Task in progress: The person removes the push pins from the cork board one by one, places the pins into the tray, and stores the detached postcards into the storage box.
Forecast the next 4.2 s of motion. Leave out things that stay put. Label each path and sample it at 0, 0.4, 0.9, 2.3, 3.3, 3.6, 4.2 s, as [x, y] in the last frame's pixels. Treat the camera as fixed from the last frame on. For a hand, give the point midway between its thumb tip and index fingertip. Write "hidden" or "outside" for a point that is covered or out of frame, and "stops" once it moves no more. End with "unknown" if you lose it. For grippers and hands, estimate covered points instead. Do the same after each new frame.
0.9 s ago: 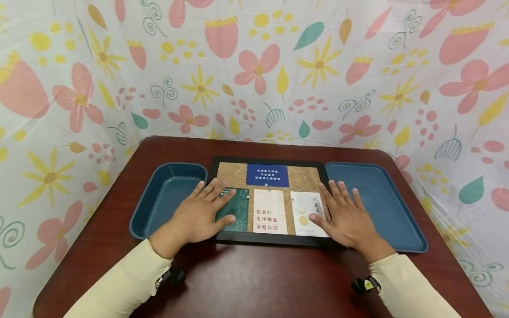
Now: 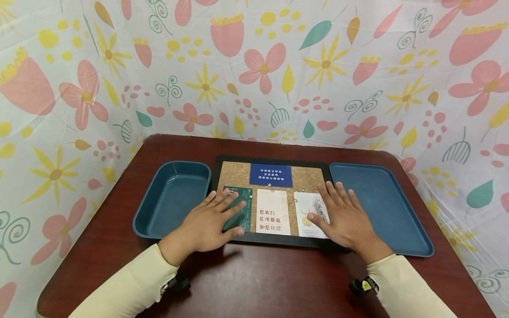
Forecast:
left hand: [252, 215] [254, 220] [258, 228] [260, 240] unknown
right hand: [323, 200] [320, 198] [317, 197] [294, 195] [281, 193] [278, 195] unknown

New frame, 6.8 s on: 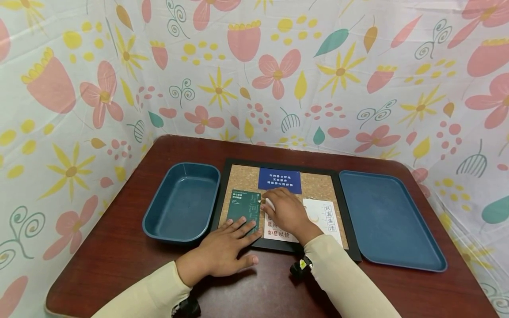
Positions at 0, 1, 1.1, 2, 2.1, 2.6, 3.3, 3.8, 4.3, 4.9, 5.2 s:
small metal push pin: [259, 201] [259, 202] [259, 202] [258, 202] [258, 202] hidden hidden [259, 201] [263, 200] [269, 201] [271, 201]

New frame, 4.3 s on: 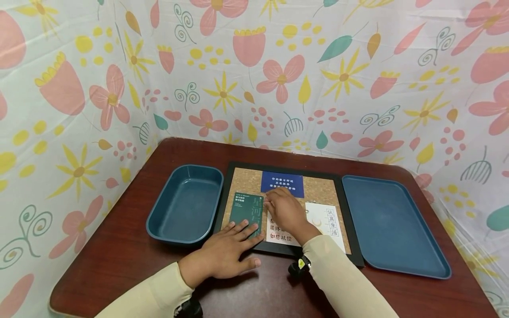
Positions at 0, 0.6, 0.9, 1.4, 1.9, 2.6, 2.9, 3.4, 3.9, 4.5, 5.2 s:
small metal push pin: [266, 203] [272, 204] [274, 204] [278, 204] [281, 205] [287, 205] [289, 206] hidden hidden hidden hidden
right hand: [273, 202] [280, 204] [282, 204] [285, 204] [289, 205] [295, 205] [297, 206] [300, 206] [302, 207] [306, 207] [311, 207]

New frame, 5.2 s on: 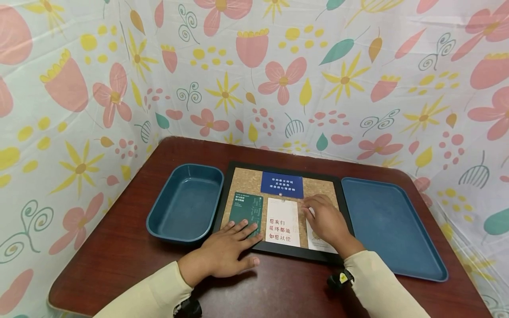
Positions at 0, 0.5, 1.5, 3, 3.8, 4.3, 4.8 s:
right hand: [311, 208] [314, 211] [323, 213] [334, 216] [339, 217] [342, 216] [345, 217]

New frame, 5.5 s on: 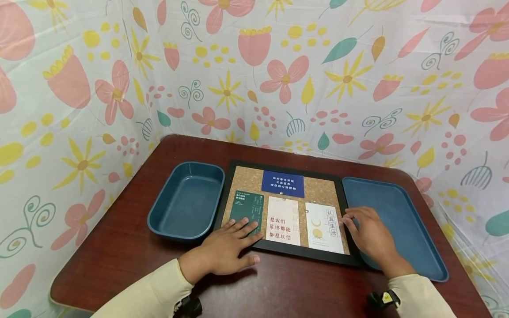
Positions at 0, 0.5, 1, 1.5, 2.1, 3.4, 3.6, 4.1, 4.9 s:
right hand: [352, 220] [356, 222] [360, 223] [364, 225] [369, 226] [359, 225] [356, 224] [345, 220] [327, 217]

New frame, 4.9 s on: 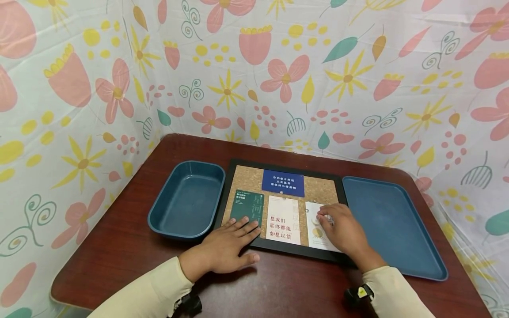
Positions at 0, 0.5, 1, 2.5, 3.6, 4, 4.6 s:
right hand: [327, 216] [317, 215] [312, 215] [284, 218] [269, 225] [267, 220] [266, 216]

